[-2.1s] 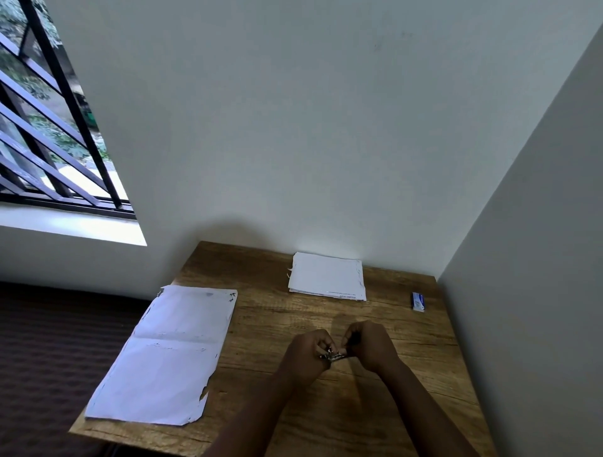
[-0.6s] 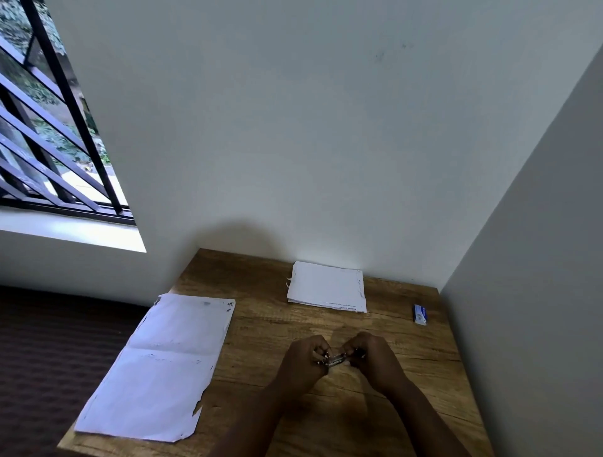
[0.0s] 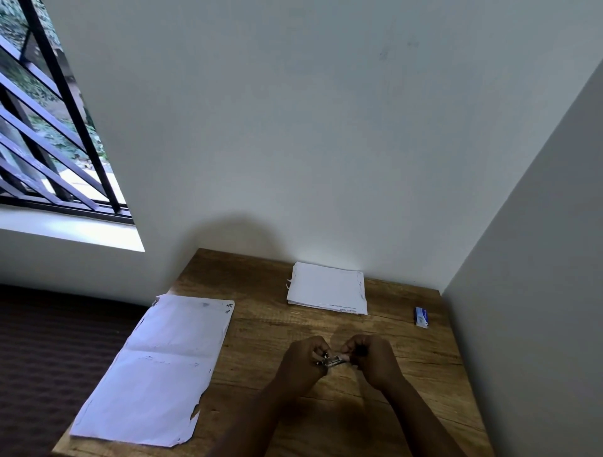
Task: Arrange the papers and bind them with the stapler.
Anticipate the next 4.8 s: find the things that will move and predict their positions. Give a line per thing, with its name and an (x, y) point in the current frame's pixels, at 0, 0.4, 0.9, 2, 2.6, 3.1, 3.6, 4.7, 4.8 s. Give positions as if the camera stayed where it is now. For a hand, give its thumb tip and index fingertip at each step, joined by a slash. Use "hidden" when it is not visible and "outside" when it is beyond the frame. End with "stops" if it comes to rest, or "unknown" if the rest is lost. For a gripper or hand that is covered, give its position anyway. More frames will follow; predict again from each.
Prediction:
metal stapler with yellow tips: (334, 362) (337, 358) (339, 355) (343, 358) (343, 366) (334, 383) stops
left hand: (327, 371)/(330, 360) (331, 367)/(334, 356) (333, 365)/(336, 354) (334, 374)/(341, 369) (345, 375)/(341, 371) (332, 389)/(332, 371) (154, 342)/(150, 334) (142, 370)/(125, 358) (142, 362)/(131, 359)
right hand: (343, 360)/(342, 357) (347, 355)/(345, 351) (355, 359)/(341, 354) (358, 357)/(351, 352) (357, 350)/(350, 360) (356, 399)/(351, 377) (243, 354)/(246, 350) (195, 369)/(210, 344) (197, 370)/(212, 346)

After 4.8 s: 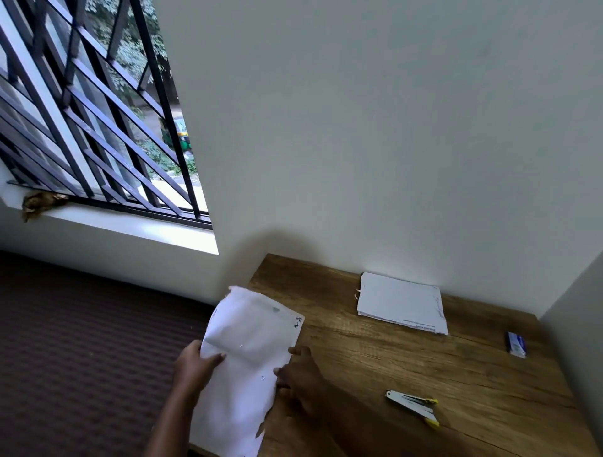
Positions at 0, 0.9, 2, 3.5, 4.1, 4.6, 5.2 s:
metal stapler with yellow tips: (414, 405) (414, 405) (414, 405) (414, 405) (414, 405) (412, 400) (424, 363)
worn white paper sheets with dark printed stripe: (243, 367) (361, 365) (400, 379) (392, 338) (386, 320) (385, 310) (398, 304)
left hand: (224, 359)/(215, 354) (325, 330)/(326, 315) (369, 336)/(374, 334) (360, 332)/(354, 316) (357, 334)/(351, 315) (357, 326)/(351, 310) (367, 322)/(360, 304)
right hand: (274, 372)/(287, 350) (400, 346)/(411, 324) (409, 350)/(412, 340) (433, 339)/(428, 317) (424, 376)/(439, 346) (427, 418)/(431, 401) (417, 352)/(406, 346)

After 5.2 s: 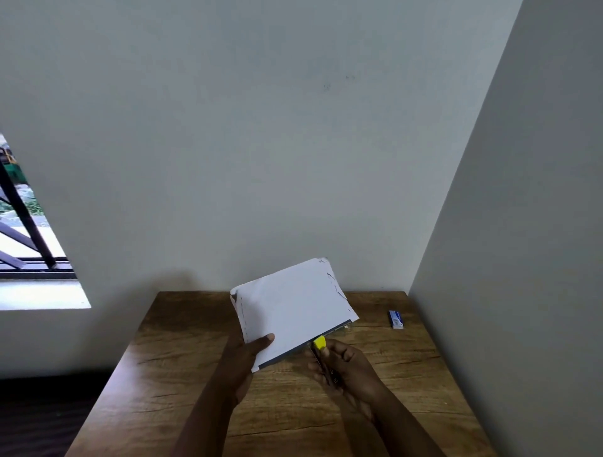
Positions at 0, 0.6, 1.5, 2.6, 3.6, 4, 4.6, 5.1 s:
metal stapler with yellow tips: (325, 360) (332, 355) (379, 328) (381, 351) (344, 363) (343, 363) (347, 362) (346, 354)
worn white paper sheets with dark printed stripe: (292, 311) (304, 310) (306, 322) (302, 322) (312, 316) (319, 318) (321, 316) (316, 311)
left hand: (272, 338)/(264, 321) (283, 334)/(274, 323) (283, 344)/(275, 339) (285, 338)/(275, 325) (282, 343)/(288, 313) (286, 342)/(292, 314) (287, 341)/(293, 313) (285, 337)/(290, 309)
right hand: (320, 352)/(311, 349) (326, 344)/(319, 344) (357, 345)/(358, 326) (362, 343)/(368, 336) (340, 363)/(332, 353) (337, 367)/(335, 347) (341, 359)/(337, 345) (342, 349)/(337, 344)

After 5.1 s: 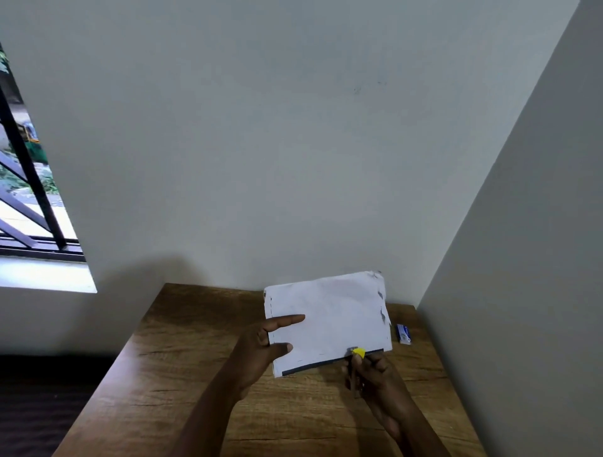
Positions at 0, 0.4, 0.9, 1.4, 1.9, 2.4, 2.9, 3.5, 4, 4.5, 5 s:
metal stapler with yellow tips: (356, 368) (406, 353) (424, 338) (428, 330) (414, 358) (374, 367) (374, 362) (371, 360) (429, 343) (440, 340) (429, 346)
worn white paper sheets with dark printed stripe: (328, 320) (334, 326) (345, 339) (346, 342) (329, 320) (335, 321) (335, 317) (330, 316) (347, 338) (358, 355) (339, 331)
left hand: (293, 344)/(301, 316) (298, 346)/(304, 319) (295, 322)/(316, 340) (295, 319)/(317, 349) (304, 345)/(302, 324) (302, 349)/(304, 327) (302, 347)/(303, 324) (298, 344)/(300, 319) (309, 344)/(314, 330) (308, 342)/(313, 346) (293, 321)/(297, 331)
right hand: (351, 363)/(345, 356) (372, 363)/(377, 334) (396, 334)/(394, 326) (398, 323)/(398, 323) (388, 354)/(390, 344) (373, 356)/(363, 360) (373, 354)/(366, 356) (369, 352)/(361, 349) (401, 356)/(398, 338) (409, 335)/(405, 330) (398, 341)/(401, 327)

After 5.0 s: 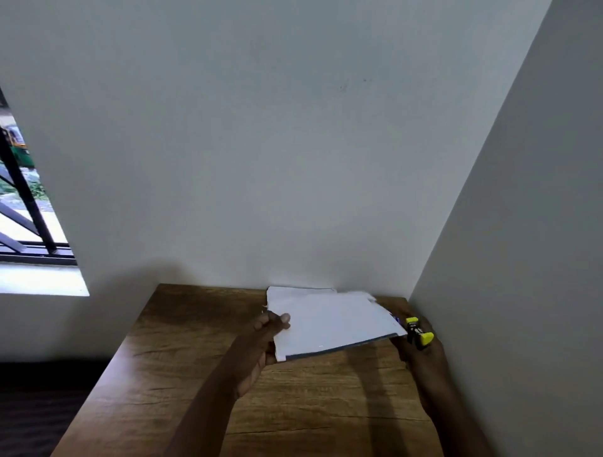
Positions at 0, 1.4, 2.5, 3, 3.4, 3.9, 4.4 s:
metal stapler with yellow tips: (418, 334) (323, 418) (323, 418) (326, 427) (345, 394) (387, 330) (389, 315)
worn white paper sheets with dark printed stripe: (332, 324) (305, 330) (304, 307) stops
left hand: (286, 315)/(290, 325) (274, 339)/(272, 326) (311, 400)/(304, 373) (315, 444)/(300, 389) (338, 402)/(330, 373) (391, 348)/(395, 338) (391, 337)/(384, 321)
right hand: (389, 331)/(391, 317) (342, 347)/(343, 340) (323, 395)/(317, 371) (343, 437)/(339, 417) (349, 409)/(358, 406) (392, 346)/(386, 340) (390, 337)/(387, 330)

